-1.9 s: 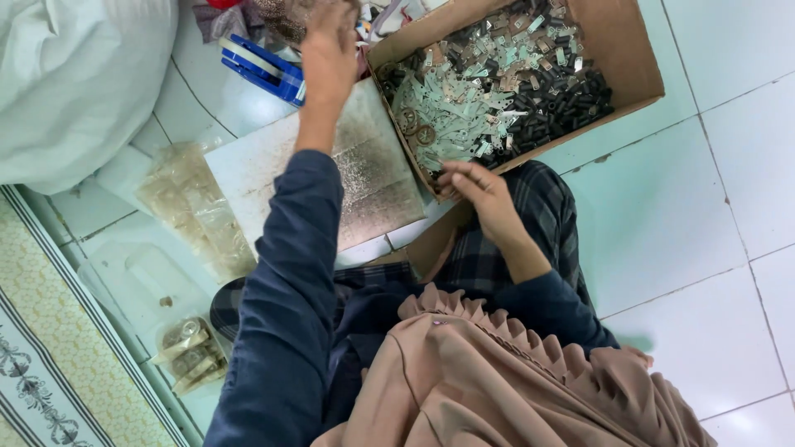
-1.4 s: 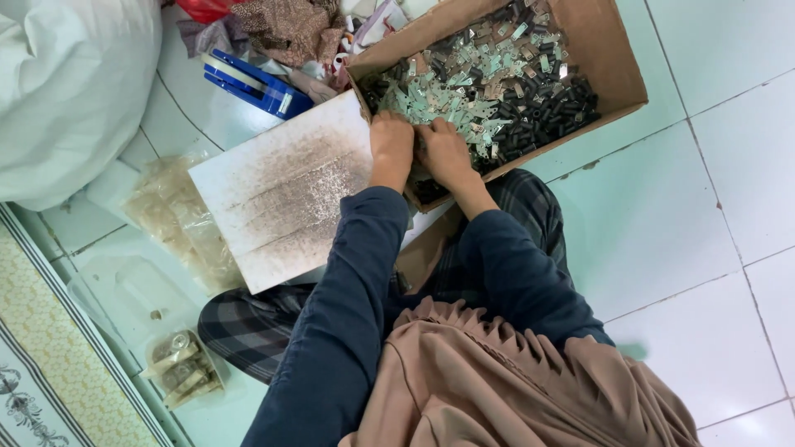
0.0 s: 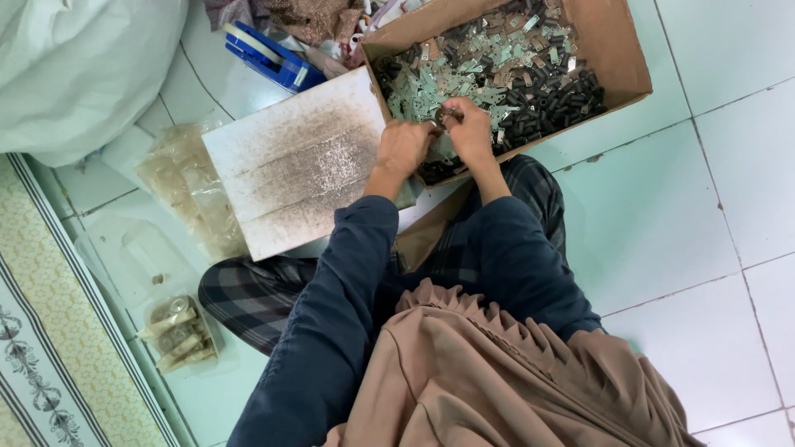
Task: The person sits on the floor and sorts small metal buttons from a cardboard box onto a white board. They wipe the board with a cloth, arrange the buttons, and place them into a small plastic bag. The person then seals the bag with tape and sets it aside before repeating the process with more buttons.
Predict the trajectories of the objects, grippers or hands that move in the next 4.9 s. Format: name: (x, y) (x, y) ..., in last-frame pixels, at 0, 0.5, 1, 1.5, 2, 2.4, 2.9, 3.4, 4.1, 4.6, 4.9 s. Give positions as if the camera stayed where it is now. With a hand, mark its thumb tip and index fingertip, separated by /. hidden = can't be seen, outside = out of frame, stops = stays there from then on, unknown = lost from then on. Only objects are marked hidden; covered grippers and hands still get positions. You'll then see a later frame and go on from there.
bronze metal button: hidden (408, 145) (424, 144) (342, 136) (279, 137) (268, 136) stops
copper metal button: (447, 115) (430, 129) (439, 130) (383, 123) (303, 128) (297, 126) (290, 124) stops
silver metal button: hidden hidden hidden hidden hidden hidden hidden hidden (377, 143) (273, 155) (269, 153)
silver metal button: hidden hidden hidden hidden hidden hidden hidden (427, 126) (414, 110) (294, 147) (295, 144)
left hand: (429, 140)/(431, 136) (409, 145)/(409, 139) (420, 137)/(419, 135) (334, 133)/(335, 130) (266, 140)/(264, 132) (318, 109)/(319, 95) (402, 144)/(409, 147) (397, 142)/(402, 147) (390, 147)/(382, 130) (274, 156)/(265, 147) (271, 153)/(259, 144)
right hand: (446, 114)/(445, 105) (438, 125)/(438, 113) (444, 130)/(442, 119) (395, 117)/(394, 105) (307, 125)/(295, 110) (388, 96)/(378, 83) (425, 133)/(413, 110) (429, 130)/(430, 120) (425, 108)/(427, 102) (300, 142)/(301, 135) (299, 138)/(302, 129)

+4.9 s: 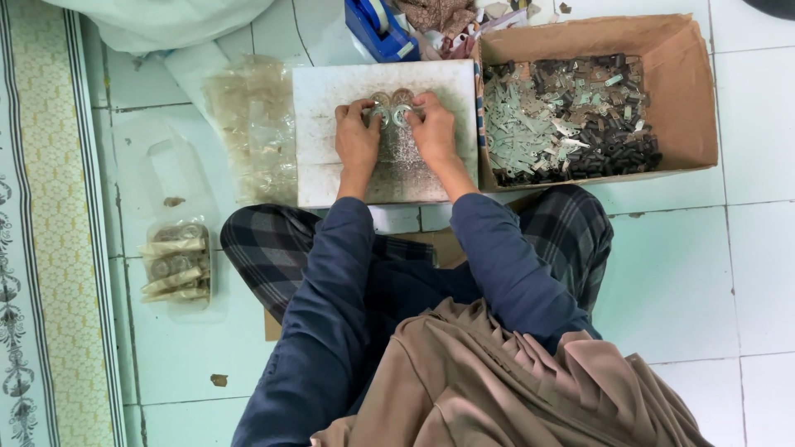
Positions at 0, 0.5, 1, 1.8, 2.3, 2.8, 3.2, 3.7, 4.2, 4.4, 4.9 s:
pale metal button: hidden hidden hidden hidden hidden hidden hidden (438, 136) (375, 136) stops
rose-gold metal button: hidden hidden hidden hidden hidden (536, 133) (570, 107) (511, 117) (400, 134) stops
left hand: (378, 117)/(372, 105) (483, 121)/(506, 117) (482, 136)/(485, 131) (499, 135)/(503, 130) (504, 137)/(505, 132) (512, 125)/(511, 120) (512, 118)/(521, 108) (449, 134)/(450, 128) (372, 137)/(367, 135) (373, 140)/(357, 128) (519, 125)/(529, 114)
right hand: (407, 112)/(413, 105) (522, 123)/(523, 121) (509, 137)/(506, 134) (509, 80)/(507, 75) (488, 71)/(491, 67) (542, 135)/(543, 131) (578, 112)/(579, 102) (522, 122)/(521, 116) (405, 133)/(409, 125) (404, 136)/(410, 125) (551, 123)/(549, 119)

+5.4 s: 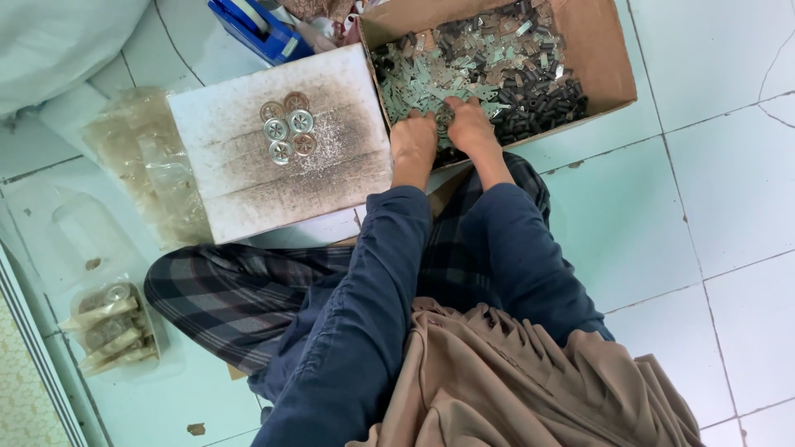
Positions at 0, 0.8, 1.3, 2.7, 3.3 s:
shiny metal button: hidden (434, 111) (420, 117) (287, 167) (285, 160)
shiny rose-gold metal button: (446, 118) (453, 108) (454, 105) (311, 161) (306, 154)
left hand: (424, 134)/(425, 124) (434, 119)/(430, 111) (417, 119)/(414, 116) (289, 156)/(275, 141) (401, 84)/(415, 72)
right hand: (452, 119)/(447, 99) (454, 101)/(458, 97) (456, 95)/(461, 92) (315, 152)/(315, 147) (461, 98)/(463, 96)

